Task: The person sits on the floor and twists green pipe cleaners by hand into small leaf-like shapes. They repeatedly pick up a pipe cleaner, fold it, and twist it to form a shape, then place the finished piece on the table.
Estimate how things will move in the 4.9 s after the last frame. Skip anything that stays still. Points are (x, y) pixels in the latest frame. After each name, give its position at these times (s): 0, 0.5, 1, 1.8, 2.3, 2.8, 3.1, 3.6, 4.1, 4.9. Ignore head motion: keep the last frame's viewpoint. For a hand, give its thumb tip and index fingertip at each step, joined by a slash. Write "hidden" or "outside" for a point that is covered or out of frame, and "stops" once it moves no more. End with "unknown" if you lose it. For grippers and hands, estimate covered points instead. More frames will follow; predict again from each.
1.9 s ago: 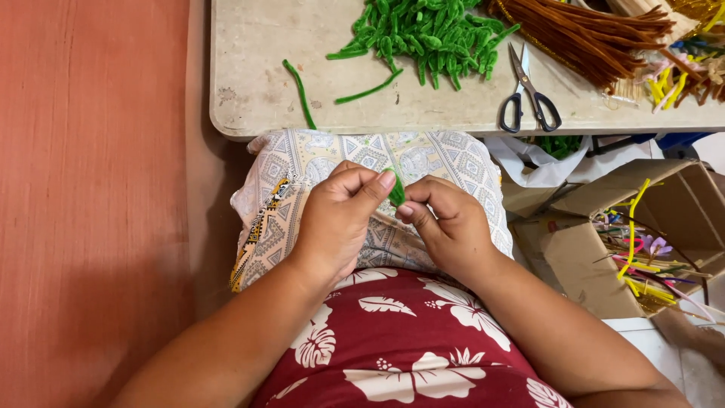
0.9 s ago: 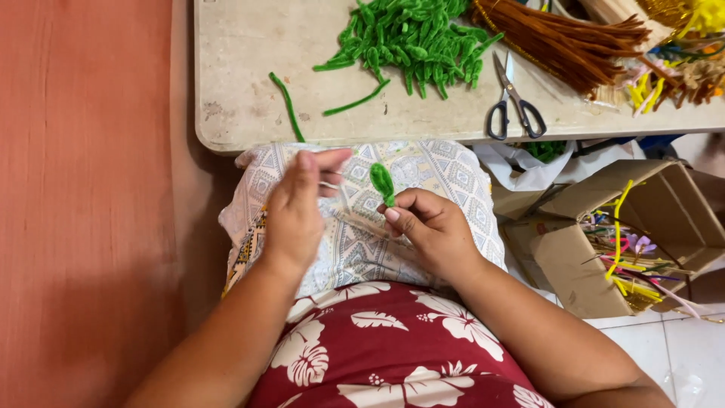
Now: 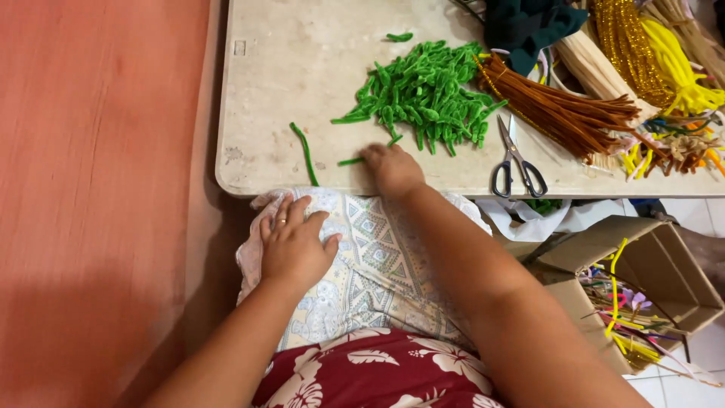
long green pipe cleaner: (372, 155) (429, 137) (429, 179) (410, 201) (451, 206) (448, 241) (436, 254) (427, 256) (421, 253) (412, 254)
short green pipe cleaner: hidden hidden (348, 139) (424, 207) (433, 225) (440, 231) (438, 238) (426, 244) (415, 242) (418, 250)
left hand: (335, 238)/(326, 217) (322, 158)/(322, 148) (344, 143)/(337, 138) (416, 221)/(412, 215) (426, 243)/(430, 219) (432, 248)/(436, 227) (434, 252)/(437, 234) (425, 253)/(428, 241) (414, 249)/(419, 240) (414, 249)/(409, 241)
right hand: (377, 171)/(361, 154) (426, 142)/(429, 137) (423, 190)/(422, 186) (427, 224)/(420, 217) (472, 226)/(475, 210) (468, 249)/(468, 247) (470, 257)/(456, 260) (455, 259)/(446, 260) (437, 267)/(448, 242) (437, 258)/(435, 257)

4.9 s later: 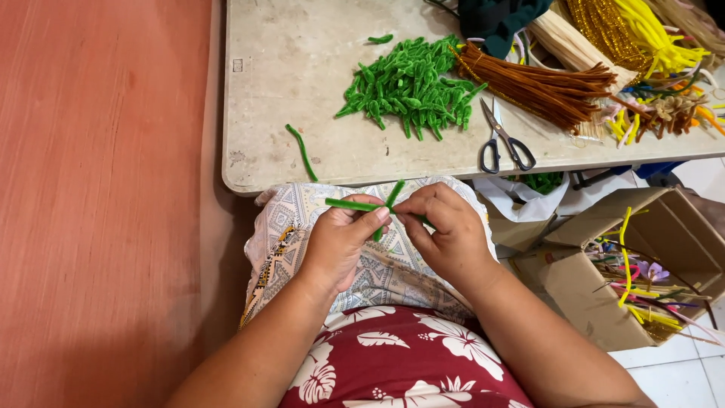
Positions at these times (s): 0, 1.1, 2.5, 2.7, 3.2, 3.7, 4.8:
long green pipe cleaner: (381, 210) (379, 201) (376, 208) (376, 211) (376, 221) (377, 226) (388, 216)
short green pipe cleaner: (387, 209) (380, 201) (382, 207) (386, 207) (396, 212) (397, 218) (406, 214)
left hand: (387, 211)/(383, 205) (378, 204)/(376, 197) (381, 209)/(377, 205) (383, 211)/(378, 206) (381, 229)/(384, 220) (380, 235)/(385, 232) (392, 212)/(391, 205)
right hand: (402, 211)/(398, 207) (418, 201)/(420, 195) (384, 225)/(381, 232) (389, 222)/(390, 224) (399, 214)/(403, 213) (399, 223)/(402, 195) (410, 215)/(409, 209)

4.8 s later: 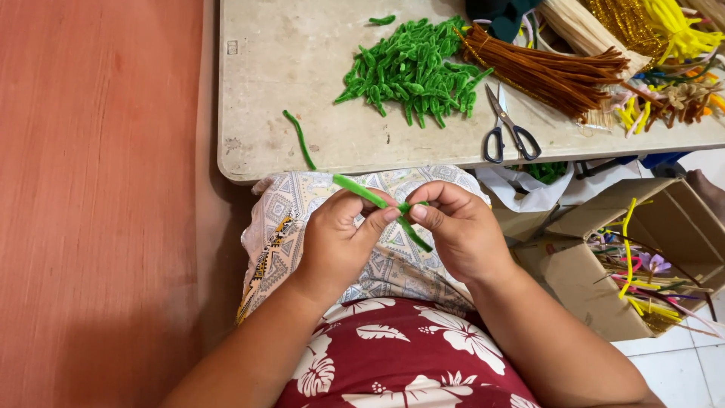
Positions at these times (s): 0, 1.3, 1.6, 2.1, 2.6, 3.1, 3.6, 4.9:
long green pipe cleaner: (389, 209) (384, 221) (390, 224) (385, 219) (386, 228) (387, 234) (381, 231) (372, 263)
left hand: (393, 205)/(392, 198) (386, 225)/(381, 220) (390, 233)/(387, 225) (387, 218)/(384, 211) (384, 226)/(387, 220) (390, 223)/(392, 218) (386, 215)/(385, 210) (386, 248)/(380, 242)
right hand: (411, 207)/(411, 201) (443, 161)/(395, 186) (390, 228)/(390, 220) (390, 222)/(391, 219) (397, 234)/(394, 228) (394, 237)/(391, 229) (392, 225)/(391, 222) (392, 247)/(391, 247)

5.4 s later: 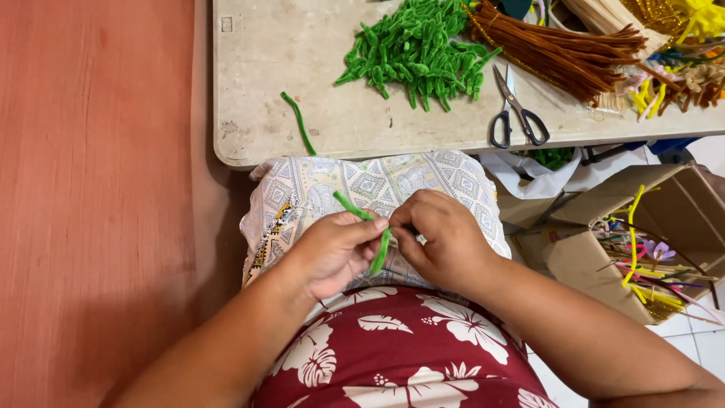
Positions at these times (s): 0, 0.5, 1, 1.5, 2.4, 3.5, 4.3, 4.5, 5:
long green pipe cleaner: (381, 229) (399, 230) (386, 222) (385, 224) (382, 233) (389, 239) (380, 220) (386, 213) (390, 200)
short green pipe cleaner: hidden hidden hidden hidden (403, 239) (408, 253) (388, 223) (390, 216) (398, 202)
left hand: (385, 222)/(380, 233) (400, 224)/(398, 223) (383, 213)/(381, 219) (389, 219)/(384, 223) (388, 235)/(389, 233) (388, 253)/(387, 255) (371, 219)/(375, 220) (371, 216)/(375, 218) (377, 201)/(381, 200)
right hand: (391, 227)/(391, 227) (403, 223)/(405, 230) (394, 222)/(397, 221) (398, 225)/(399, 219) (400, 229)/(399, 228) (389, 215)/(386, 169) (393, 222)/(393, 200) (401, 211)/(401, 206) (404, 210)/(404, 198)

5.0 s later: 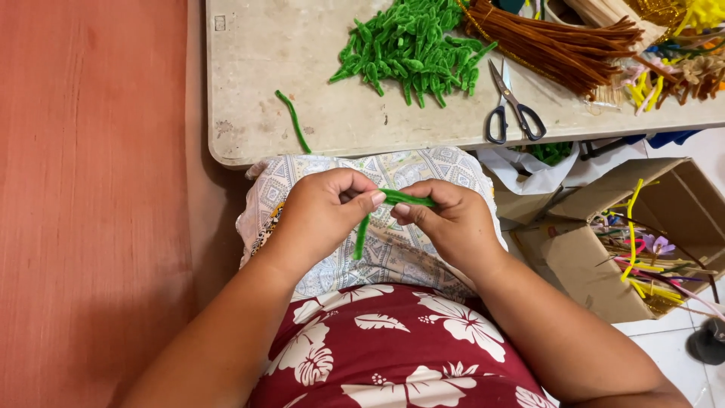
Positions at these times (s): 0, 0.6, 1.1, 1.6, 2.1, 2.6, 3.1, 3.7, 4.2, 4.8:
long green pipe cleaner: (385, 197) (379, 170) (381, 177) (397, 185) (395, 198) (399, 191) (417, 171) (410, 189) (397, 205) (398, 214)
short green pipe cleaner: (393, 199) (394, 162) (394, 170) (405, 176) (395, 196) (397, 204) (408, 180) (404, 191) (395, 205) hidden
left hand: (371, 199)/(376, 197) (378, 170)/(382, 168) (374, 174)/(381, 178) (397, 189)/(395, 200) (387, 196)/(380, 204) (388, 209)/(380, 215) (403, 168)/(411, 180) (393, 199)/(399, 200) (387, 213)/(392, 216) (390, 220)/(393, 224)
right hand: (399, 207)/(399, 195) (401, 200)/(405, 192) (416, 204)/(441, 142) (414, 179)/(417, 157) (399, 192)/(402, 184) (391, 200)/(396, 186) (416, 164)/(421, 164) (414, 191)/(414, 179) (403, 202)/(403, 196) (397, 207)/(399, 205)

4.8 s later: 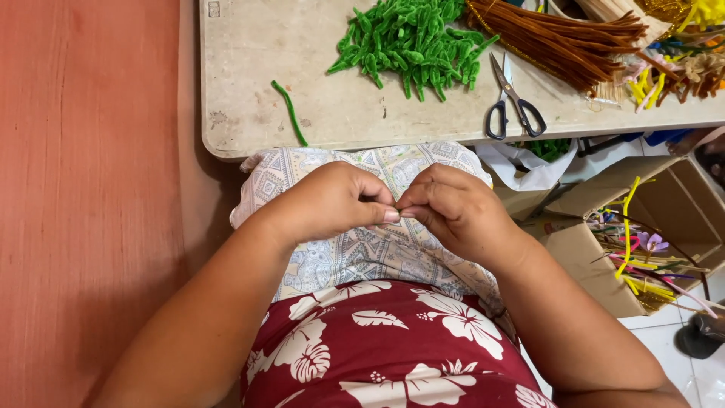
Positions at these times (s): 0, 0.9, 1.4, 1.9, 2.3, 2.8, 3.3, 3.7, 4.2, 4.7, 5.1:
long green pipe cleaner: (398, 211) (413, 180) (415, 174) (420, 188) (418, 196) (419, 206) (419, 193) (412, 195) (426, 202) (423, 213) (403, 224)
left hand: (389, 217)/(392, 221) (400, 187)/(406, 191) (393, 184)/(397, 183) (410, 194)/(402, 197) (406, 208)/(413, 210) (405, 201)/(405, 197) (400, 192)/(402, 201) (404, 206)/(405, 197) (409, 209)/(412, 223) (407, 210)/(403, 211) (408, 215)/(414, 224)
right hand: (396, 204)/(398, 202) (422, 189)/(425, 192) (417, 190)/(424, 182) (418, 193)/(426, 187) (416, 204)/(424, 196) (420, 204)/(422, 193) (419, 207)/(428, 180) (421, 200)/(415, 204) (420, 215)/(422, 205) (426, 208)/(422, 205) (419, 213)/(419, 210)

